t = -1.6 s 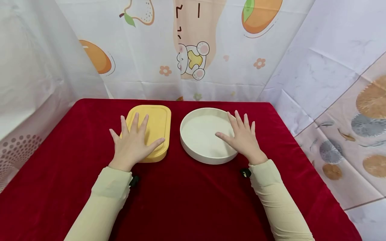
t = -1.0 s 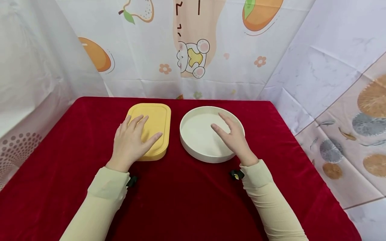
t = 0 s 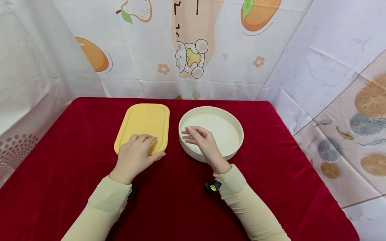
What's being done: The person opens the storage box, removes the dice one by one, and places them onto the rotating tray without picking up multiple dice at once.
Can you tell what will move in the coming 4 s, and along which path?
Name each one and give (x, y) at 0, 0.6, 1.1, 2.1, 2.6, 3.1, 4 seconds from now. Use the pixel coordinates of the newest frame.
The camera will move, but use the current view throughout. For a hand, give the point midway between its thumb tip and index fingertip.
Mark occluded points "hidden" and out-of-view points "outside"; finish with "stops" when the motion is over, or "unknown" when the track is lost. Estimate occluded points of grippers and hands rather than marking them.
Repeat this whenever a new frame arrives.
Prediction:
yellow plastic box lid: (144, 127) (144, 127) (144, 127) (143, 125) (139, 120) (126, 110) (103, 119)
left hand: (157, 148) (157, 153) (157, 154) (157, 146) (144, 136) (116, 127) (73, 129)
right hand: (185, 129) (171, 140) (167, 147) (161, 147) stops

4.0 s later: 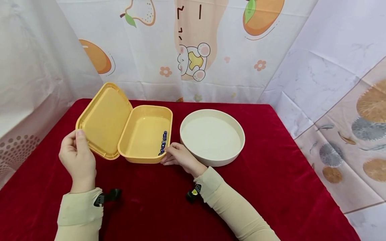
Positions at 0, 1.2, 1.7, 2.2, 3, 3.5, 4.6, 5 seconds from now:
yellow plastic box lid: (106, 120) hidden hidden (99, 134) (102, 137) stops

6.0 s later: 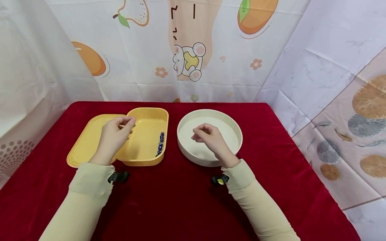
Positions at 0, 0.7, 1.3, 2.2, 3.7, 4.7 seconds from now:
small blue die: (157, 156) (157, 156) (157, 156) hidden (157, 153) (165, 128)
left hand: (132, 119) (154, 134) (157, 149) (154, 154) (155, 155) (163, 130)
right hand: (192, 131) (217, 127) (233, 126) (238, 128) (234, 136) unknown

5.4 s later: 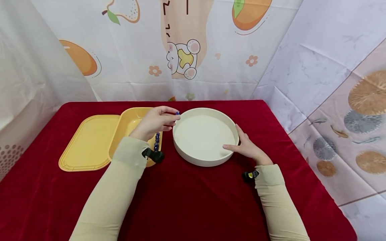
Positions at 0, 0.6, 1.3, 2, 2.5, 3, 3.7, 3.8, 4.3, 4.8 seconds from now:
small blue die: (178, 113) (192, 115) (204, 130) (206, 138) (205, 138) stops
left hand: (177, 115) (191, 116) (203, 131) (205, 141) (204, 141) (205, 139) (199, 125) (195, 122) (172, 112) (155, 117)

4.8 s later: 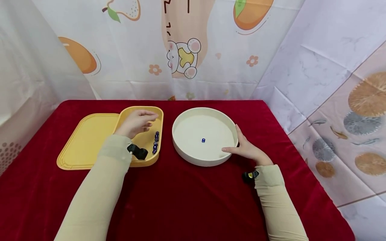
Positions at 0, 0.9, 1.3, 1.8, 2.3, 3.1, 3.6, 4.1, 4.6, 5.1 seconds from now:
small blue die: (157, 133) (157, 133) (157, 133) (157, 134) (158, 134) hidden hidden hidden hidden (201, 129)
left hand: (155, 116) (154, 127) (155, 131) (156, 135) (157, 135) (154, 125) (164, 110) (183, 106) (197, 117) (199, 129)

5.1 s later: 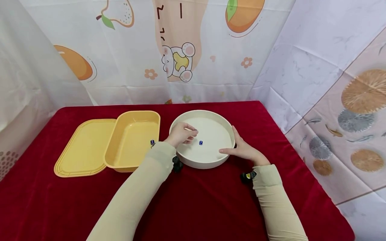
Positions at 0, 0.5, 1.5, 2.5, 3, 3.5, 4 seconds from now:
left hand: (195, 131) (195, 135) (192, 122) (164, 114) (149, 121) (149, 132) (149, 139)

